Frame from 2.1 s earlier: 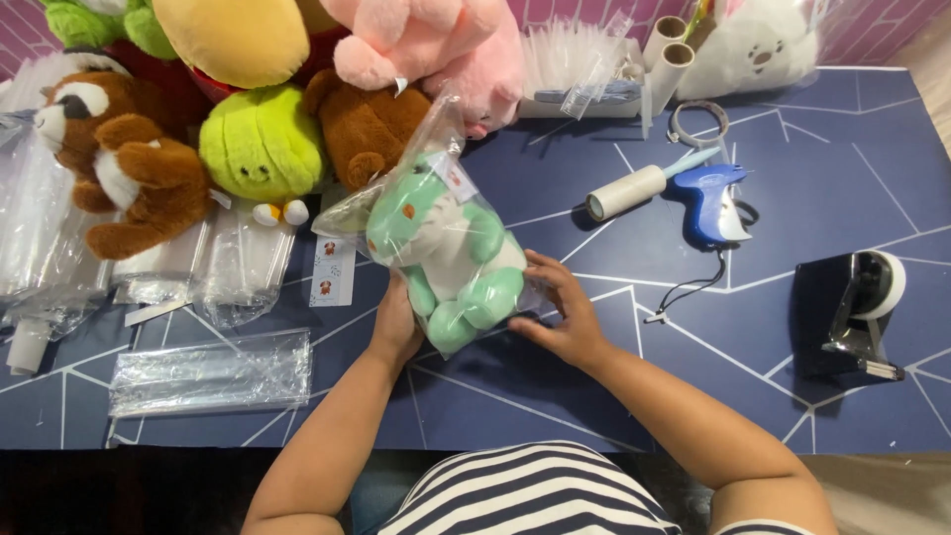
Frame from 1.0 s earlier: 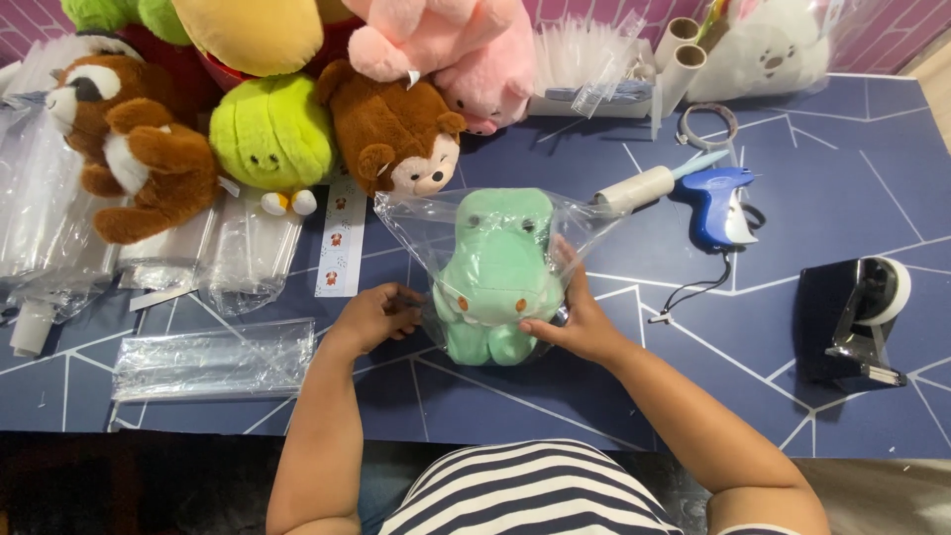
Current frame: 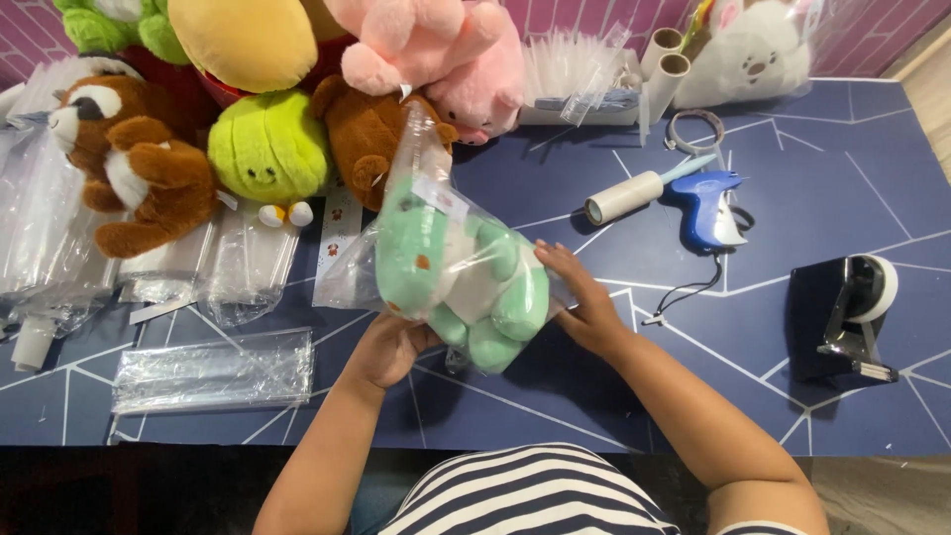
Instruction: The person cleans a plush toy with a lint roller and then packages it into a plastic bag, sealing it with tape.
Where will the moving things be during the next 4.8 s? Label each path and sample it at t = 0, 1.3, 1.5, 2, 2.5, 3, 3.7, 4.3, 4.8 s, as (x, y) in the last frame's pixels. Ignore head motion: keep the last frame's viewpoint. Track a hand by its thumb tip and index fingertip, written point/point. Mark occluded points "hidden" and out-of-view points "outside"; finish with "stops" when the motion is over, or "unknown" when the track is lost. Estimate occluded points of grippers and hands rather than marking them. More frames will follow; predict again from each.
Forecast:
green plush toy in clear plastic bag: (458, 270) (500, 243) stops
left hand: (422, 315)/(431, 275) (427, 273)/(414, 243) (498, 304)/(511, 292) (496, 294)/(508, 293) (524, 313)/(529, 316) (507, 295)/(510, 302) (526, 322)/(519, 262) (529, 295)/(510, 250) (527, 296)/(509, 253)
right hand: (542, 300)/(537, 253) (520, 274)/(507, 276) (514, 303)/(506, 305) (537, 315)/(534, 328) (565, 264)/(551, 302) (534, 306)/(531, 287) (526, 309)/(534, 292) (541, 342)/(531, 347) (538, 360)/(528, 358)

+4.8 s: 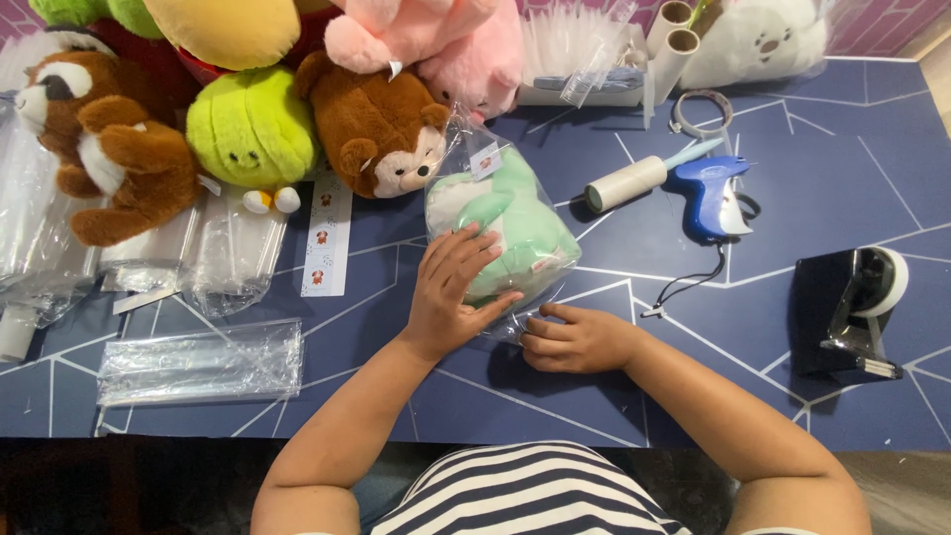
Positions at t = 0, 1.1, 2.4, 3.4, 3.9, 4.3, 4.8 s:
strip of clear tape: hidden hidden (899, 338) (857, 392) (566, 298) (548, 306) (542, 298)
left hand: (522, 292)/(503, 248) (528, 314)/(524, 265) (528, 300)/(510, 266) (530, 301)/(513, 267) (535, 299)/(520, 265) (535, 299)/(519, 265) (535, 302)/(528, 271)
right hand: (533, 356)/(522, 353) (536, 298)/(537, 300) (916, 354)/(911, 375) (837, 388)/(848, 402) (557, 320)/(571, 277) (557, 300)/(579, 294) (543, 292)/(567, 310)

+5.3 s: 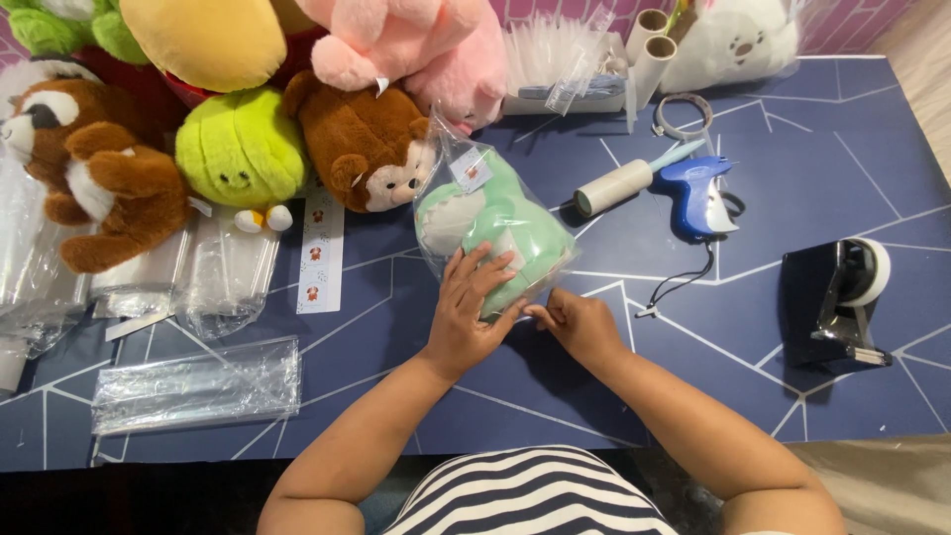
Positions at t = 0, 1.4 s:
green plush toy in clear plastic bag: (493, 229) (609, 272)
left hand: (525, 300)/(515, 275) (566, 352)/(540, 324)
right hand: (531, 310)/(563, 323) (700, 183)/(662, 192)

